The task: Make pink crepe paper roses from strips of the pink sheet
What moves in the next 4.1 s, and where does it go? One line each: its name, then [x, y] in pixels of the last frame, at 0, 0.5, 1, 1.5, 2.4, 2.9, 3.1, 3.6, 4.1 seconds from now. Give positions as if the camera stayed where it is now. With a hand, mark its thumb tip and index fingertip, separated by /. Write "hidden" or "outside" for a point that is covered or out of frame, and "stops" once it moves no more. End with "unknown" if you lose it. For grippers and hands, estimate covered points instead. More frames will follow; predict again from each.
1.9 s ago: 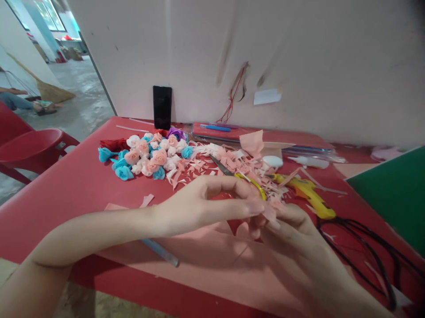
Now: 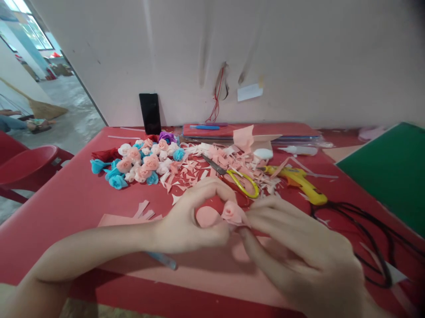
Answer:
pink crepe paper rose: [232, 214] [231, 220] [230, 220] [228, 218] [228, 219] [229, 222] [229, 222] [228, 224] [228, 228]
left hand: [231, 221]/[229, 215] [231, 224]/[230, 222] [231, 223]/[233, 223] [235, 222]/[237, 223] [231, 222]/[229, 226] [233, 229]/[227, 228] [231, 230]/[227, 228] [230, 235]/[231, 234] [233, 236]/[229, 233]
right hand: [247, 217]/[244, 243] [251, 223]/[244, 253] [249, 221]/[242, 236] [248, 220]/[242, 231] [250, 220]/[248, 253] [250, 228]/[252, 259] [252, 227]/[241, 245] [251, 231]/[256, 268] [250, 231]/[250, 262]

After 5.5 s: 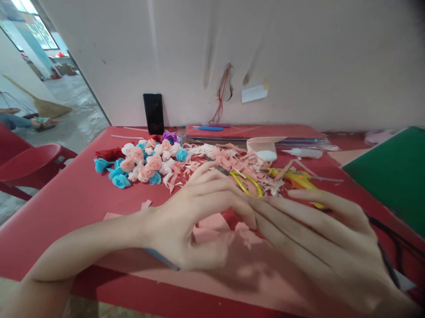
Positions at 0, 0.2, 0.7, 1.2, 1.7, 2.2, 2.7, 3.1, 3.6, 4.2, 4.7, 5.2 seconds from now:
pink crepe paper rose: [247, 234] [249, 235] [244, 233] [243, 241] [239, 243] [241, 245] [258, 232] [261, 225] [256, 230] [260, 210] [251, 206] [250, 209]
left hand: [228, 231]/[251, 234] [236, 219]/[238, 232] [241, 213]/[233, 223] [246, 230]/[236, 233] [244, 232]/[236, 235] [250, 238]/[242, 248] [246, 211]/[249, 233] [254, 218]/[243, 228] [246, 213]/[243, 228] [245, 211]/[246, 209] [240, 203]/[244, 209] [248, 206]/[246, 211]
right hand: [283, 238]/[238, 228] [272, 234]/[234, 224] [261, 219]/[237, 225] [258, 222]/[241, 237] [257, 225]/[232, 236] [255, 226]/[231, 238] [253, 214]/[265, 240] [247, 211]/[256, 236] [253, 216]/[241, 235] [249, 202]/[252, 235] [235, 212]/[232, 246] [239, 218]/[234, 249]

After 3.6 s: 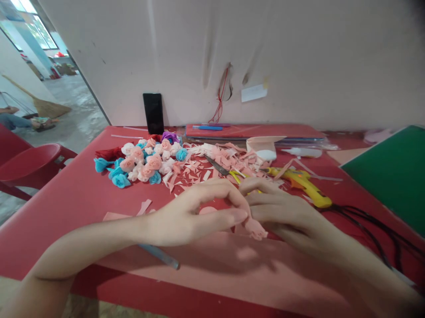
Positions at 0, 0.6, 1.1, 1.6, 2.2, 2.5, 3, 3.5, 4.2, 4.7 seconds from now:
pink crepe paper rose: [256, 229] [259, 208] [250, 205] [250, 207] [254, 216] [253, 217] [252, 211] [239, 198] [248, 207] [247, 213]
left hand: [245, 211]/[242, 227] [245, 210]/[245, 208] [239, 201]/[243, 207] [247, 205]/[245, 210] [248, 213]/[252, 215] [252, 216]/[262, 219] [249, 219]/[257, 219] [242, 203]/[248, 200] [251, 213]/[253, 210] [256, 218]/[238, 220]
right hand: [252, 215]/[241, 233] [249, 201]/[251, 234] [234, 211]/[231, 244] [238, 216]/[233, 248] [238, 215]/[234, 253] [236, 220]/[237, 260] [237, 218]/[235, 252] [231, 219]/[224, 226] [242, 207]/[238, 236] [237, 209]/[221, 225]

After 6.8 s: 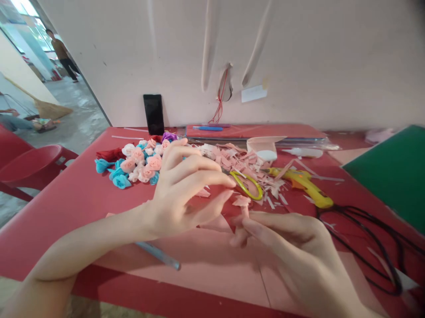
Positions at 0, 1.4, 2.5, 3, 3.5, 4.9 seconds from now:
pink crepe paper rose: [242, 204] [247, 209] [248, 211] [247, 212] [247, 211] [242, 213]
left hand: [227, 185]/[232, 190] [237, 200]/[233, 217] [225, 201]/[227, 206] [233, 211]/[240, 211] [233, 209]/[236, 213] [226, 208]/[224, 230]
right hand: [238, 221]/[237, 247] [243, 220]/[232, 236] [244, 221]/[237, 241] [248, 222]/[233, 233] [245, 223]/[231, 242] [240, 218]/[233, 252]

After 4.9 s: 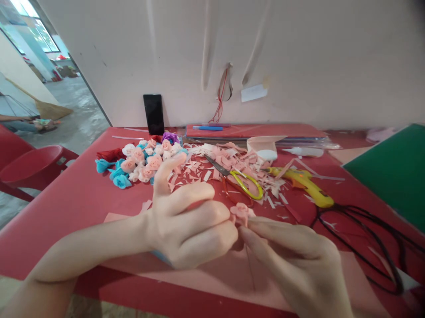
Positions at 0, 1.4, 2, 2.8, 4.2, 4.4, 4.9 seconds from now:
pink crepe paper rose: [241, 213] [254, 214] [260, 224] [261, 228] [247, 215] [245, 211] [269, 165]
round pink paper petal: hidden [211, 217] [211, 217] [211, 217] [211, 217] [211, 217] [244, 227]
left hand: [225, 208]/[223, 229] [246, 209]/[222, 215] [255, 222]/[260, 229] [260, 231]/[240, 235] [247, 214]/[244, 230] [244, 216]/[241, 229] [245, 226]/[247, 223]
right hand: [240, 217]/[232, 251] [237, 224]/[232, 245] [255, 229]/[228, 240] [252, 225]/[232, 230] [233, 218]/[236, 237] [239, 215]/[237, 231] [268, 177]/[273, 195]

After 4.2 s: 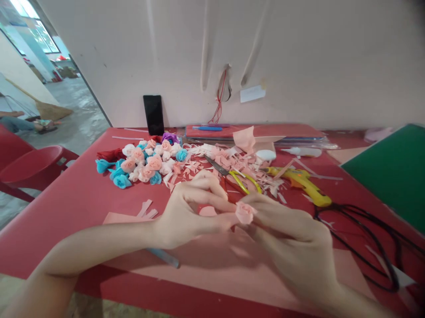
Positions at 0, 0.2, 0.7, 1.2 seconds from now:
pink crepe paper rose: [245, 213] [243, 209] [266, 165] [258, 164]
round pink paper petal: [208, 212] [208, 212] [242, 226] [242, 231]
left hand: [245, 212]/[241, 227] [242, 214]/[239, 227] [243, 225]/[246, 222] [253, 231]/[247, 229]
right hand: [231, 215]/[234, 234] [237, 213]/[235, 229] [266, 176]/[270, 193] [267, 171]/[272, 198]

